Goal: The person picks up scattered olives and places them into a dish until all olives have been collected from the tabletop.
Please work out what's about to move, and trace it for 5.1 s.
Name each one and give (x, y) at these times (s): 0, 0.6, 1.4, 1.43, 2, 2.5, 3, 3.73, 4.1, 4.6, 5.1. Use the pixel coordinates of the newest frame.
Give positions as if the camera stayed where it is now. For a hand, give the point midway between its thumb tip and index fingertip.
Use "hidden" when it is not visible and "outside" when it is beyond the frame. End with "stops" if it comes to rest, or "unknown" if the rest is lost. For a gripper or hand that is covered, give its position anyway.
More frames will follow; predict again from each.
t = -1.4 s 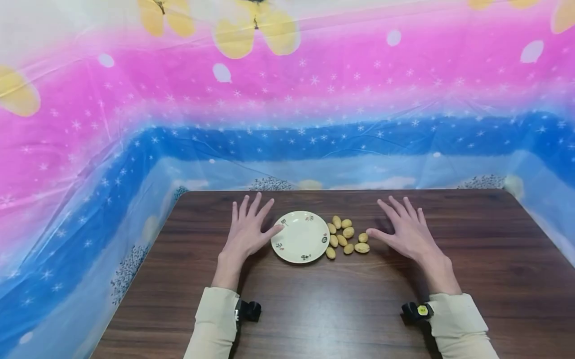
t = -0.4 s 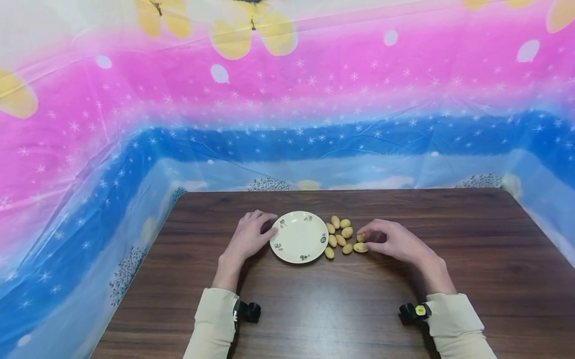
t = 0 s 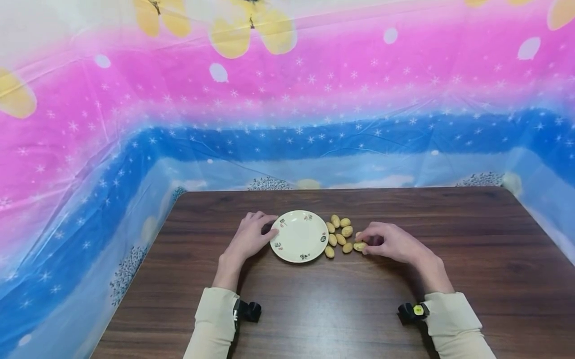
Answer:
yellow olive: (359, 246) (360, 245) (346, 235) (345, 234) (327, 227) (311, 225) (301, 225) stops
right hand: (349, 242) (350, 241) (337, 233) (336, 232) (319, 227) (303, 223) (293, 223) (310, 214) (320, 214) (324, 219) (325, 217)

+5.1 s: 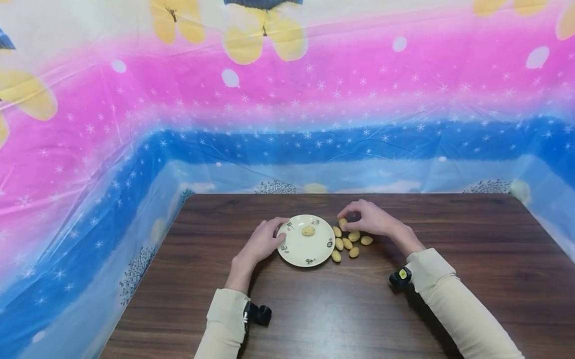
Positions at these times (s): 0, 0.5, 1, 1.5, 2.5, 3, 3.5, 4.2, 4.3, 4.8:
yellow olive: (343, 223) (336, 225) (327, 228) (320, 232) stops
yellow olive: (351, 227) (351, 227) (351, 227) (351, 227) (351, 227) (351, 227) (352, 227) (345, 226) (342, 227) (331, 236)
right hand: (332, 221) (326, 222) (318, 225) (311, 230) (325, 225) (338, 229) (341, 223) (334, 223) (331, 224) (321, 233)

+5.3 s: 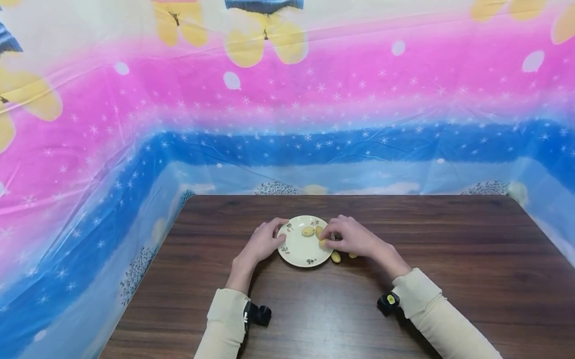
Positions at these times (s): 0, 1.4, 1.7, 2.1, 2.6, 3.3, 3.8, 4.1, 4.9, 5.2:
yellow olive: (353, 237) (353, 237) (352, 237) (353, 236) (350, 237) (333, 241) (321, 247) (316, 252) stops
right hand: (315, 239) (340, 232) (342, 232) (342, 233) (340, 233) (324, 239) (312, 245) (308, 248) (318, 238) (324, 232)

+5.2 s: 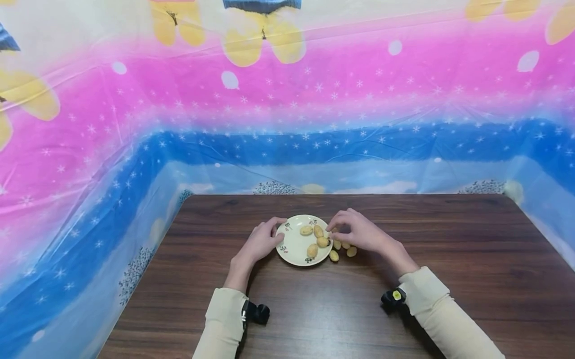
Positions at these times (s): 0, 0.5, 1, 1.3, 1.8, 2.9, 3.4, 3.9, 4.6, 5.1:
yellow olive: (335, 232) (335, 232) (335, 231) (336, 231) (335, 230) (315, 237) (312, 240) stops
right hand: (322, 231) (322, 228) (324, 228) (325, 228) (324, 226) (305, 233) (302, 236) (307, 232) (321, 233) (325, 236)

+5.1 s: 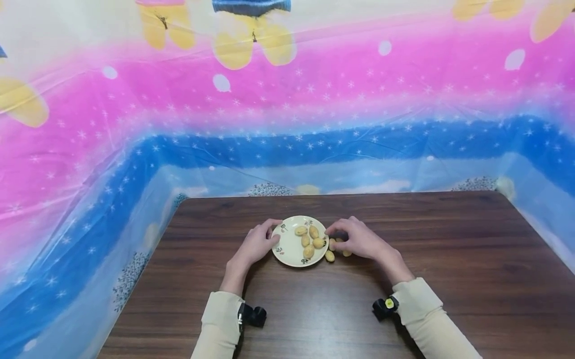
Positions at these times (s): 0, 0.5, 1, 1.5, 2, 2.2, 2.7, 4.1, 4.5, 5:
yellow olive: (332, 243) (333, 242) (332, 240) (325, 242) (318, 249) stops
yellow olive: hidden hidden hidden hidden hidden hidden hidden (338, 241) (334, 240) (320, 237)
right hand: (320, 236) (322, 239) (322, 236) (317, 239) (310, 245) (311, 242) (323, 236) (328, 237) (324, 236) (312, 235)

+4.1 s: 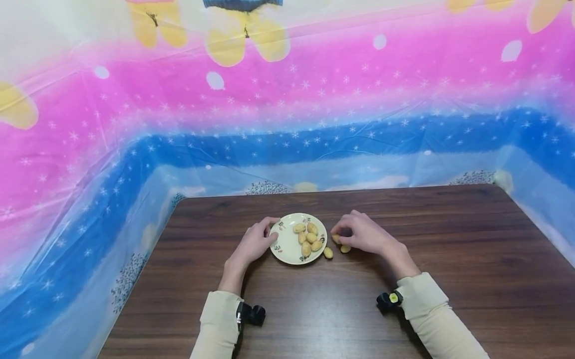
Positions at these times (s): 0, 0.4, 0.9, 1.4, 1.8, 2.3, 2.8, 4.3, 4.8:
yellow olive: (336, 238) (332, 237) (318, 235) (300, 233) (290, 229) stops
right hand: (326, 234) (322, 233) (309, 233) (291, 230) (282, 228) (276, 229) (280, 225) (334, 229) (342, 232)

